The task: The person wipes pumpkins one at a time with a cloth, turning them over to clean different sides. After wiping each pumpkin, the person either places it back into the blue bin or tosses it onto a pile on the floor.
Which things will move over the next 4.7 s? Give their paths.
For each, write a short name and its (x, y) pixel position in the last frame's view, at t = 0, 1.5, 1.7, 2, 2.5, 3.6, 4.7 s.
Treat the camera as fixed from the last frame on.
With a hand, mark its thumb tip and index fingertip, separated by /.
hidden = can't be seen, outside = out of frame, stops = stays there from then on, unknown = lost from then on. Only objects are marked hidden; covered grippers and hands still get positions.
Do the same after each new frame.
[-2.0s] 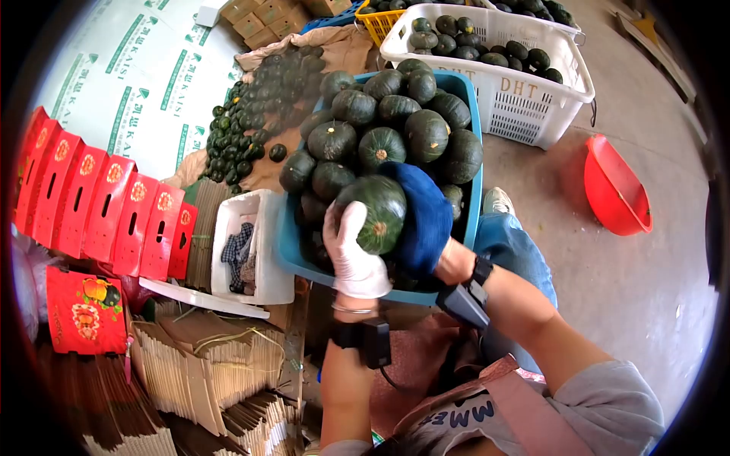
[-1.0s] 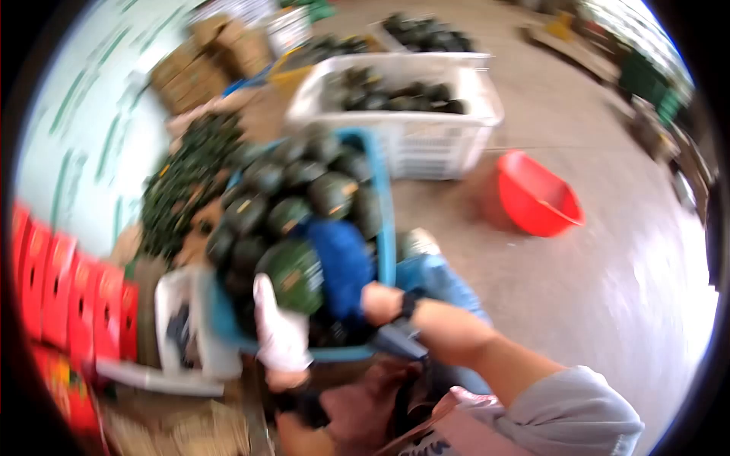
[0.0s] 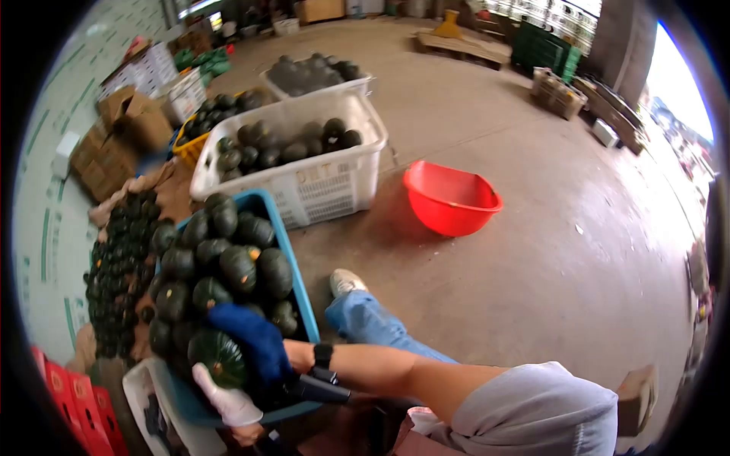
blue cloth: (255, 340) hidden hidden (244, 352) (262, 355) (260, 346) (268, 342)
dark green pumpkin: (161, 336) hidden hidden hidden (217, 352) (231, 363) (227, 360)

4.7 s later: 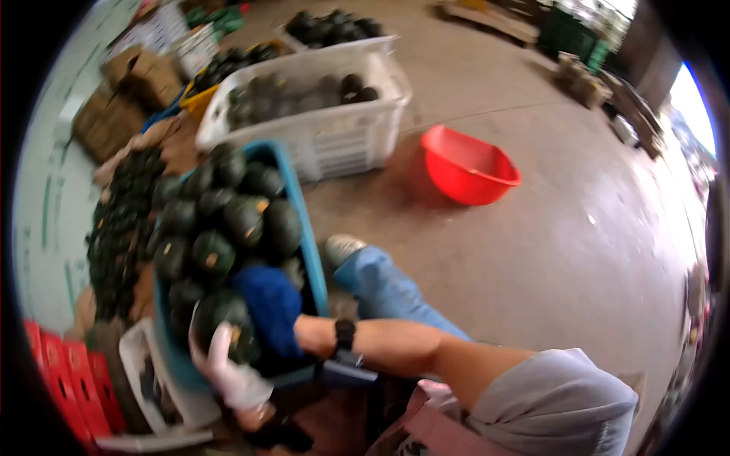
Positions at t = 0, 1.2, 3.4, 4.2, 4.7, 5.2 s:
blue cloth: (271, 306) (231, 311) (269, 308) (257, 316) (249, 316) (253, 306)
dark green pumpkin: (225, 325) (216, 351) (94, 281) hidden hidden hidden
dark green pumpkin: (212, 252) (212, 252) (212, 252) (241, 337) (217, 320) (235, 343)
left hand: (225, 337)/(205, 315) (230, 354)/(185, 321) (157, 284)/(134, 269) (238, 333)/(214, 311) (229, 330)/(185, 310) (261, 341)/(169, 328)
right hand: (226, 317)/(219, 280) (225, 353)/(195, 318) (242, 312)/(239, 304) (240, 343)/(210, 301) (223, 337)/(204, 299) (235, 323)/(218, 314)

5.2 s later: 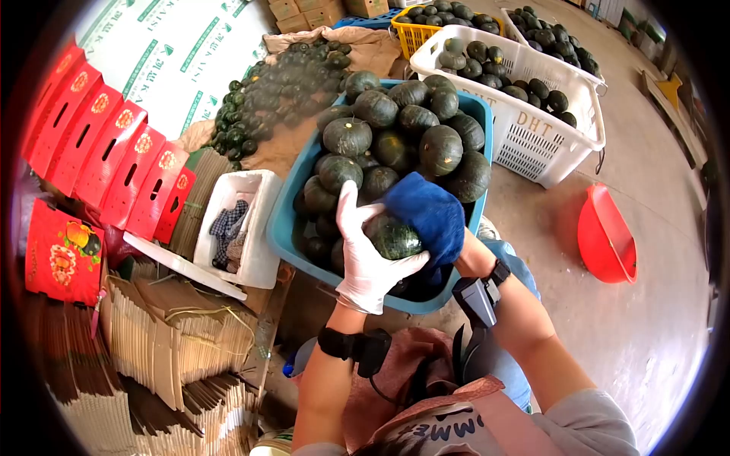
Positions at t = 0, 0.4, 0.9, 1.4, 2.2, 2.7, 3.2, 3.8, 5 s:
blue cloth: (429, 219) (447, 227) (412, 234) (416, 233) (429, 234) (444, 211) (447, 250) (429, 242) (445, 229)
dark green pumpkin: (394, 237) (403, 214) (382, 229) (387, 218) (391, 233) (399, 220) (407, 242) (287, 109) hidden
dark green pumpkin: (340, 174) (340, 174) (340, 174) (340, 174) (340, 174) (340, 174) (340, 174) (340, 174) (402, 204)
left hand: (424, 251)/(347, 183) (375, 211)/(348, 183) (363, 206)/(376, 193) (372, 202)/(386, 190) (355, 218)/(376, 185) (407, 215)/(386, 182) (422, 246)/(396, 206) (286, 111)/(288, 123) (422, 216)/(365, 188)
right hand: (399, 222)/(390, 204) (397, 231)/(415, 176) (380, 241)/(383, 219) (384, 243)/(385, 219) (387, 235)/(390, 209) (409, 233)/(412, 183) (404, 261)/(415, 208) (400, 256)/(406, 248) (420, 194)/(426, 171)

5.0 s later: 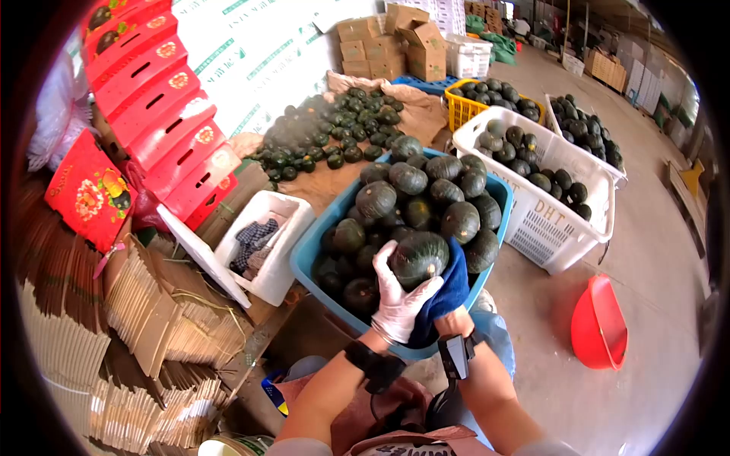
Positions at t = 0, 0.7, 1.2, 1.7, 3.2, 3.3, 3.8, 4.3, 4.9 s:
blue cloth: (447, 287) (435, 304) (419, 287) (429, 291) (425, 292) (428, 294) (451, 290) (452, 289) (438, 271)
dark green pumpkin: (419, 259) (407, 273) (395, 258) (394, 252) (394, 266) (405, 265) (425, 256) (424, 257) (405, 261)
left hand: (432, 272)/(392, 239) (425, 284)/(403, 245) (407, 253)/(383, 240) (412, 253)/(378, 228) (351, 237)/(383, 230) (360, 231)/(376, 228) (321, 268)/(318, 268) (332, 273)/(325, 272) (401, 243)/(399, 235)
right hand: (434, 255)/(443, 237) (410, 277)/(418, 255) (390, 271)/(395, 253) (395, 279)/(415, 238) (387, 287)/(402, 247) (395, 278)/(420, 246) (415, 268)/(443, 242) (415, 272)/(444, 235) (410, 254)/(411, 250)

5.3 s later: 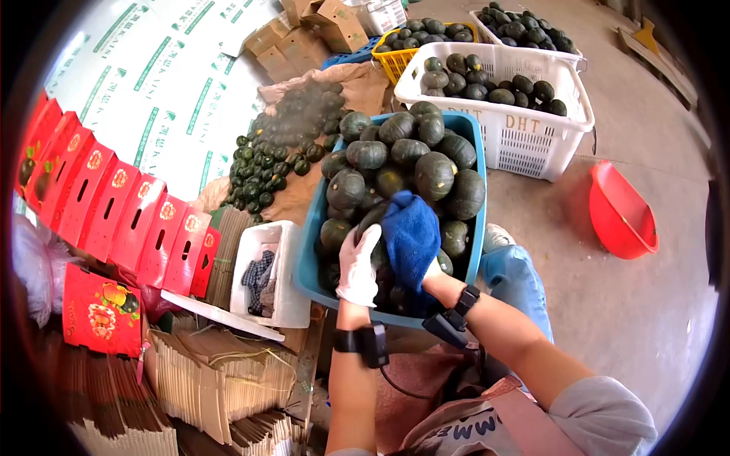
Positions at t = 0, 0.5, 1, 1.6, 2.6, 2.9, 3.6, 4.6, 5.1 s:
blue cloth: (411, 237) (434, 234) (431, 242) (425, 230) (424, 245) (408, 259) (409, 235) (436, 280) (417, 251)
dark green pumpkin: (375, 231) (399, 234) (405, 243) hidden hidden hidden hidden hidden hidden
dark green pumpkin: (335, 235) (335, 235) (335, 235) (337, 229) (390, 243) (378, 245) (382, 241) (406, 241) (282, 185)
left hand: (376, 228)/(374, 216) (397, 250)/(373, 206) (408, 254)/(380, 222) (349, 229)/(325, 229) (390, 240)/(362, 222) (377, 228)/(370, 221) (403, 238)/(377, 215) (409, 252)/(382, 227) (362, 182)/(336, 159)
right hand: (385, 237)/(387, 223) (401, 239)/(396, 202) (403, 241)/(397, 218) (408, 191)/(410, 213) (386, 249)/(382, 220) (377, 251)/(383, 237) (383, 239)/(377, 221) (413, 231)/(404, 232) (397, 240)/(395, 236)

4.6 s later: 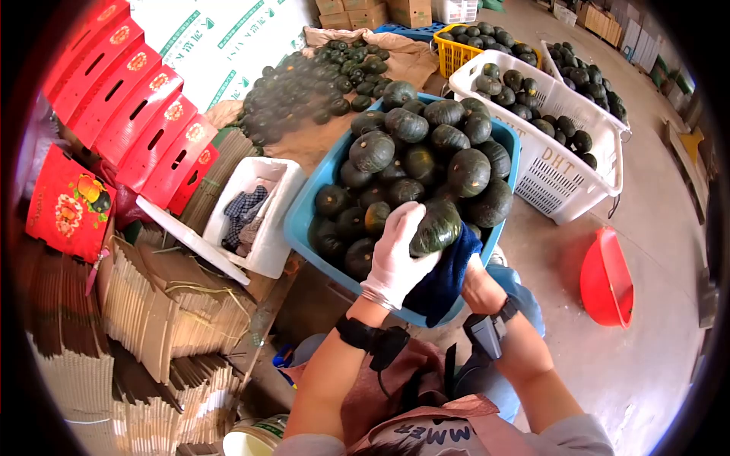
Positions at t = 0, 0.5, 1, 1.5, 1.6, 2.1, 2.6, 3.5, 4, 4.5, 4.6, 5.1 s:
blue cloth: (447, 277) (444, 241) (428, 235) (427, 230) (421, 232) (439, 224) (441, 232) (428, 232) (456, 255) (472, 250) (468, 257) (467, 260)
dark green pumpkin: (432, 227) (311, 122) hidden hidden hidden hidden hidden hidden hidden hidden hidden hidden
dark green pumpkin: (372, 152) (381, 144) (404, 205) (407, 224) (397, 220) (415, 231) (413, 233) (412, 239) (423, 221) (436, 246) (436, 234) (400, 306)
left hand: (434, 239)/(420, 203) (394, 150)/(375, 118) (392, 190)/(410, 187) (404, 199)/(431, 204) (392, 197)/(421, 203) (410, 212)/(417, 192) (397, 214)/(409, 193) (432, 253)/(424, 207) (441, 237)/(400, 190) (449, 268)/(426, 194) (449, 245)/(416, 194) (418, 293)/(367, 207)
right hand: (442, 218)/(432, 216) (428, 223)/(427, 217) (412, 228)/(419, 208) (424, 210)/(426, 208) (406, 226)/(419, 208) (427, 200)/(423, 196) (408, 236)/(419, 190) (421, 237)/(429, 216) (423, 238)/(425, 205) (449, 216)/(445, 206) (463, 209)/(454, 203) (380, 308)/(373, 308)

